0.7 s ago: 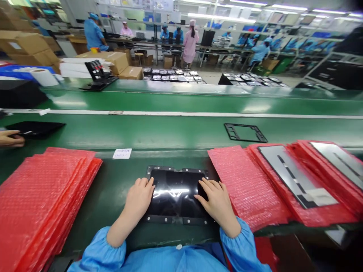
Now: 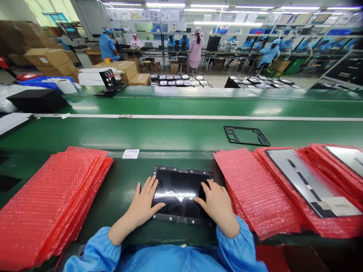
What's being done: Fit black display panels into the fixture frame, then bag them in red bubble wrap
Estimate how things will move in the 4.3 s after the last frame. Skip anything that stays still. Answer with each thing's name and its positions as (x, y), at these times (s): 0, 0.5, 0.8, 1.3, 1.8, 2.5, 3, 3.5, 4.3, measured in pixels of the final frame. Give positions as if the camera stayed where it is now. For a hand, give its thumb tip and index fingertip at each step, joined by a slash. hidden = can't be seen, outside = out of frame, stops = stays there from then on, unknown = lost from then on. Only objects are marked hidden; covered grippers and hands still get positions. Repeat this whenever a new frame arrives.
black display panel: (180, 194) (179, 196) (176, 194) (179, 186) (192, 191) (170, 144) (166, 135) (123, 135) (123, 135)
black display panel: (309, 181) (309, 181) (309, 181) (309, 181) (309, 181) (309, 181) (309, 181) (275, 190) (201, 208)
left hand: (162, 203)/(159, 180) (157, 190)/(158, 179) (148, 182)/(151, 173) (141, 178)/(142, 168) (156, 196)/(158, 185) unknown
right hand: (196, 197)/(199, 182) (185, 177)/(183, 172) (214, 185)/(212, 178) (211, 206)/(205, 203) (217, 201)/(213, 199) (254, 201)/(258, 193) (287, 198)/(283, 193) unknown

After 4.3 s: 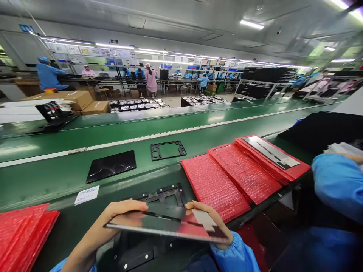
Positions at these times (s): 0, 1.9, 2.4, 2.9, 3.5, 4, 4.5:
black display panel: (167, 224) hidden (206, 181) (204, 184) (169, 210) (160, 219) (160, 219)
black plastic frame: (168, 150) (132, 168) (146, 220) (146, 222) hidden hidden hidden
left hand: (137, 217)/(142, 200) (114, 170)/(119, 168) (118, 217)/(121, 208) (123, 216)/(127, 211) (113, 209)/(134, 202) (127, 227)/(126, 215) (127, 228)/(126, 216)

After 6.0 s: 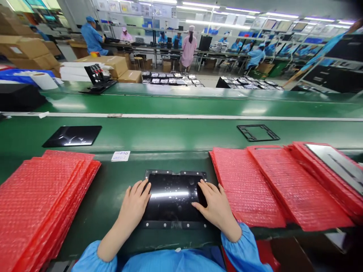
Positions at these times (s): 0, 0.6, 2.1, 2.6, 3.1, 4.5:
black display panel: (175, 198) (173, 203) (180, 196) (215, 164) (188, 145) (85, 145)
red bubble wrap sheet: (295, 185) (295, 185) (295, 185) (306, 182) (286, 188) hidden
bunch of red bubble wrap sheets: (245, 185) (245, 185) (245, 185) (245, 185) (245, 185) (238, 189)
left hand: (149, 196)/(151, 184) (157, 204)/(151, 184) (149, 195)/(151, 182) (154, 154)/(151, 150) (152, 130)/(146, 129) (222, 179)/(224, 176)
right hand: (196, 202)/(198, 184) (181, 192)/(182, 179) (214, 204)/(205, 192) (283, 203)/(297, 197) (273, 209)/(268, 193) (242, 183)/(247, 173)

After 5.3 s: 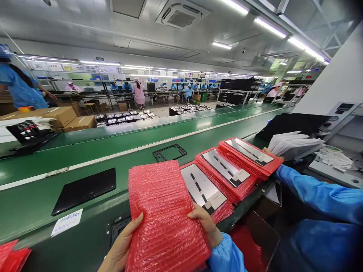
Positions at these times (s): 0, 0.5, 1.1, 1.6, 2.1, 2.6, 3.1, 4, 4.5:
black display panel: (202, 188) (165, 204) (162, 210) (148, 232) (143, 214) (150, 206) (155, 203) (170, 195) (178, 190)
black plastic frame: (170, 153) (170, 153) (170, 153) (170, 153) (170, 153) (151, 162) (146, 166) (152, 236) (151, 240)
bunch of red bubble wrap sheets: (163, 215) outside hidden hidden hidden hidden hidden hidden hidden
right hand: (189, 216)/(179, 202) (174, 201)/(174, 189) (173, 201)/(176, 192) (158, 236)/(144, 252) (168, 194)/(161, 192) (171, 193)/(166, 190) (173, 193)/(169, 188) unknown

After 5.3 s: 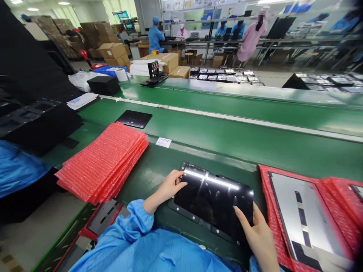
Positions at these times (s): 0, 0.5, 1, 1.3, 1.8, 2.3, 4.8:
left hand: (186, 183)/(187, 174) (185, 183)/(186, 175) (185, 185)/(186, 175) (184, 184)/(185, 175) (182, 181)/(184, 173) (184, 194)/(186, 174) unknown

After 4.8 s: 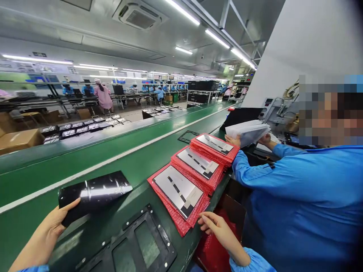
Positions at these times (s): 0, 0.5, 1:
right hand: (202, 215)/(197, 216) (212, 210)/(206, 210) (203, 198)/(196, 197)

